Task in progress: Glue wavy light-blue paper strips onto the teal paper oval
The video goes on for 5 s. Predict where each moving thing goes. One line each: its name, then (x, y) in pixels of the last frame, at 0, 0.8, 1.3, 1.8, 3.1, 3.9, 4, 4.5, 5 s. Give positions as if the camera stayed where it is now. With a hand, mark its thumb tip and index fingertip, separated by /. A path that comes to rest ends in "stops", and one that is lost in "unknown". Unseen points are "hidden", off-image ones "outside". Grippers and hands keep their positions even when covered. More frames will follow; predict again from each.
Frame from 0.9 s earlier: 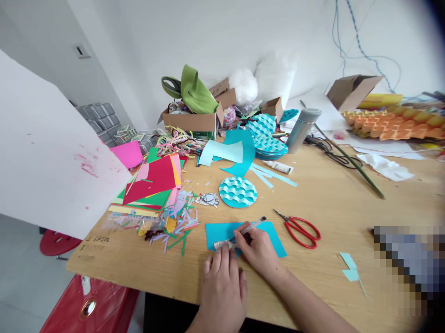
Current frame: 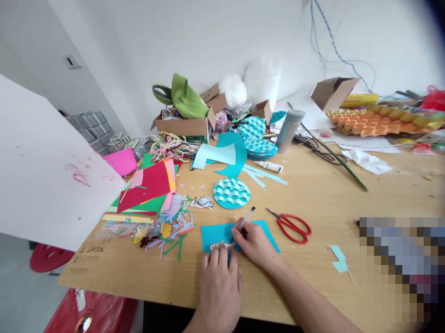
gray pen with black tip: (243, 224) (244, 223) (246, 223) (253, 230) (255, 239) stops
right hand: (232, 228)/(234, 236) (234, 226)/(236, 235) (235, 228)/(237, 235) (238, 232)/(240, 238) (240, 237)/(243, 245) (239, 240)/(241, 248) (239, 240)/(241, 249) (239, 240)/(242, 250) (239, 240)/(246, 252)

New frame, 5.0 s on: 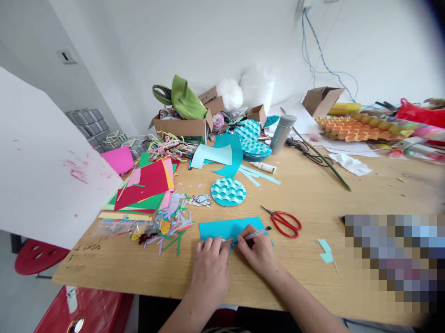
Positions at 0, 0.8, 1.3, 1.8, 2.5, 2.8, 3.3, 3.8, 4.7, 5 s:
gray pen with black tip: (252, 235) (263, 235) (245, 240) (241, 244) (242, 244) (244, 241) (245, 238) (247, 237) (249, 238) (251, 236)
left hand: (224, 256)/(232, 242) (216, 247)/(229, 224) (208, 247)/(221, 224) (208, 248)/(220, 230) (210, 250)/(222, 240) (215, 251)/(227, 244) (222, 253)/(225, 248) (221, 256)/(223, 255) (224, 252)/(228, 245) (225, 252)/(229, 247)
right hand: (236, 235)/(242, 246) (245, 232)/(245, 239) (229, 242)/(229, 248) (227, 246)/(225, 251) (228, 244)/(227, 251) (229, 241)/(230, 249) (230, 238)/(233, 247) (233, 236)/(235, 245) (235, 237)/(237, 247) (237, 236)/(239, 245)

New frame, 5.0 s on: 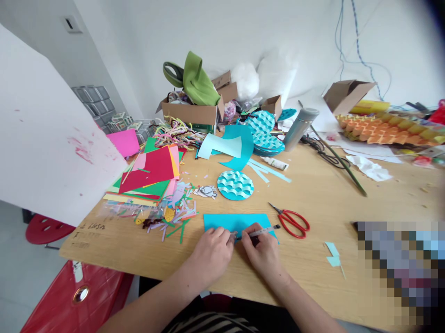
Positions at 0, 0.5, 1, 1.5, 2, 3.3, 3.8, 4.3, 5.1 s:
gray pen with black tip: (258, 232) (259, 231) (259, 230) (263, 233) (244, 248) (245, 253) (245, 258) (249, 254) (249, 249)
left hand: (229, 245)/(232, 240) (229, 247)/(233, 239) (228, 246)/(233, 240) (210, 238)/(234, 222) (213, 236)/(233, 224) (218, 239)/(231, 233) stops
right hand: (243, 231)/(244, 240) (245, 229)/(245, 239) (245, 227)/(246, 238) (244, 228)/(245, 236) (227, 245)/(224, 248) (231, 249)/(227, 250) (231, 252)/(228, 255) (235, 248)/(232, 253) (234, 246)/(231, 249)

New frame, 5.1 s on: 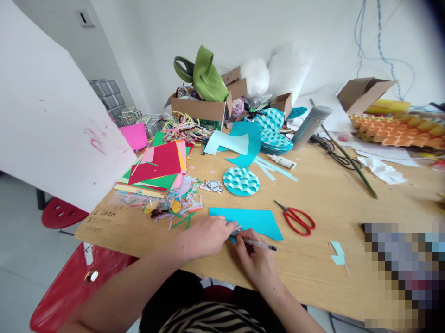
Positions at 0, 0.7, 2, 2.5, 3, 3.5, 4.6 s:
gray pen with black tip: (254, 242) (265, 245) (268, 237) (278, 240) (236, 204) (228, 210) (225, 214)
white paper shark cutout: (236, 229) (237, 229) (236, 227) (228, 225) (227, 229) (223, 228) hidden
left hand: (223, 233)/(236, 227) (222, 233)/(235, 229) (231, 237)/(236, 234) (231, 240)/(239, 229) (244, 254)/(235, 236) (250, 261)/(235, 240) (249, 263)/(235, 236)
right hand: (239, 238)/(235, 241) (246, 236)/(243, 240) (253, 230)/(250, 236) (258, 230)/(255, 233) (225, 209)/(226, 213) (221, 214)/(222, 219) (219, 219)/(219, 223)

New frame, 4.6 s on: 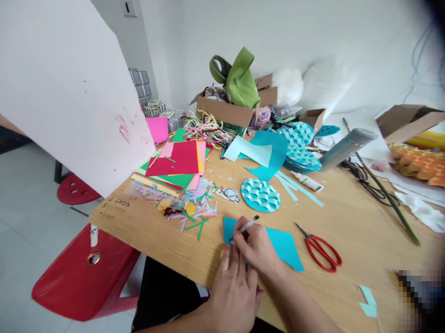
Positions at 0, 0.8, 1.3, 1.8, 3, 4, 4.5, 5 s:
gray pen with black tip: (245, 228) (244, 231) (244, 232) (307, 231) (268, 248) (282, 243) (322, 233) (325, 231)
white paper shark cutout: hidden hidden hidden (243, 245) (244, 244) (249, 237) (244, 166) (244, 165)
left hand: (263, 288)/(250, 254) (262, 291)/(251, 267) (263, 291)/(252, 270) (261, 289)/(247, 266) (250, 265)/(249, 249) (238, 235)/(236, 219) (246, 159)/(241, 156) (229, 194)/(232, 185)
right hand: (236, 233)/(236, 237) (235, 236)/(235, 241) (235, 237)/(236, 243) (282, 219)/(277, 211) (260, 248)/(254, 240) (268, 242)/(269, 237) (300, 226)/(307, 221) (302, 226)/(309, 221)

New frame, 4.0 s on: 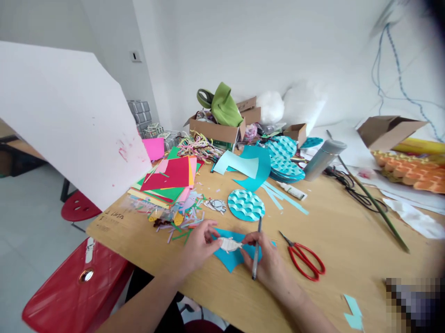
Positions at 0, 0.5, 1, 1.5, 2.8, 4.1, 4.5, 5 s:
gray pen with black tip: (257, 248) (291, 236) (295, 235) (294, 234) (292, 234) (286, 237) (274, 239) (243, 250)
white paper shark cutout: (229, 244) (231, 179) stops
white paper fish cutout: hidden hidden hidden hidden (217, 205) (224, 234) stops
white cutout with bold black outlines: (218, 205) (218, 205) (218, 205) (219, 203) (216, 192) stops
left hand: (219, 242)/(219, 228) (231, 172)/(227, 170) (216, 206)/(218, 197) (215, 208)/(217, 199) (212, 210)/(210, 203) (217, 228)/(217, 228) (215, 227)/(215, 229) (207, 259)/(222, 253)
right hand: (245, 248)/(246, 243) (273, 231)/(279, 226) (275, 232)/(282, 226) (276, 228)/(281, 225) (274, 228)/(279, 227) (269, 232)/(273, 230) (260, 236)/(260, 232) (242, 246)/(232, 241)

